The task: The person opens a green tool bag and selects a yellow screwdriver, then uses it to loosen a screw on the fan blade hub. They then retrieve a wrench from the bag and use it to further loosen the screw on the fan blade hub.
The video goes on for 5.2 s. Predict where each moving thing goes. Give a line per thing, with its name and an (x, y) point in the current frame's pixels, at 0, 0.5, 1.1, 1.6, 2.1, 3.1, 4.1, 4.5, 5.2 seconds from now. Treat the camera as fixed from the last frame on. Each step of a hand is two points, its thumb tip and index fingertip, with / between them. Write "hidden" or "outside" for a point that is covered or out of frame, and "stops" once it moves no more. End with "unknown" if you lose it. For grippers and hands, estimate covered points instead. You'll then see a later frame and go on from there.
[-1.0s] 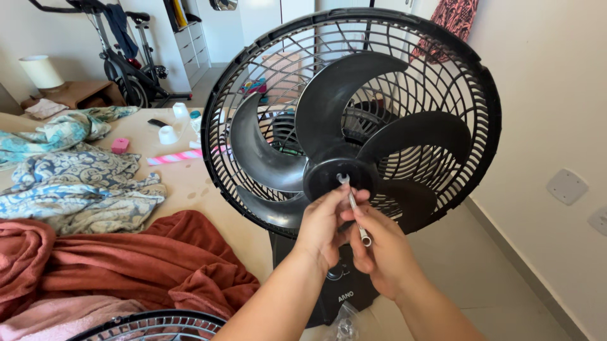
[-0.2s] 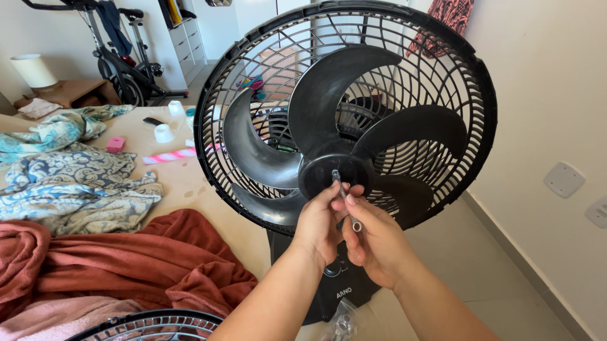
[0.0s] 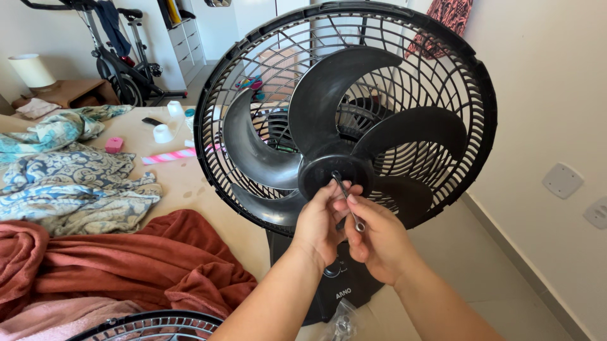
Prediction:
small silver wrench: (348, 202) (345, 201) (347, 198) (347, 204) (353, 213) outside (333, 329) stops
left hand: (331, 183)/(347, 186) (331, 182)/(346, 185) (335, 184)/(345, 186) (334, 185)/(346, 183) (335, 191)/(348, 194) (344, 212)/(346, 187) (335, 186)/(335, 181) stops
right hand: (354, 198)/(338, 208) (353, 203)/(335, 210) (354, 205)/(337, 212) (355, 207)/(336, 215) (366, 219)/(352, 230) outside (341, 332)/(341, 337) stops

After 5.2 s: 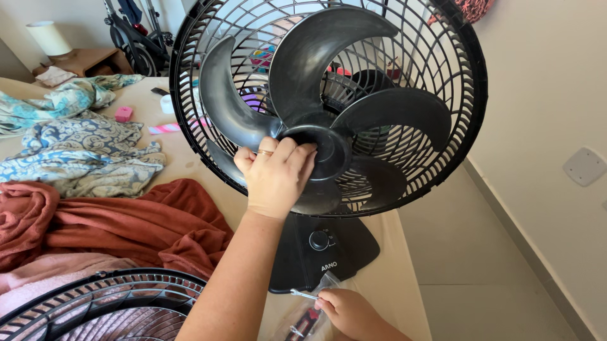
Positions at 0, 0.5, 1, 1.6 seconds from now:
small silver wrench: (313, 297) (313, 298) (320, 270) (335, 186)
right hand: (321, 301)/(322, 306) (321, 301)/(320, 305) (324, 275)/(314, 278) (335, 198)/(320, 197)

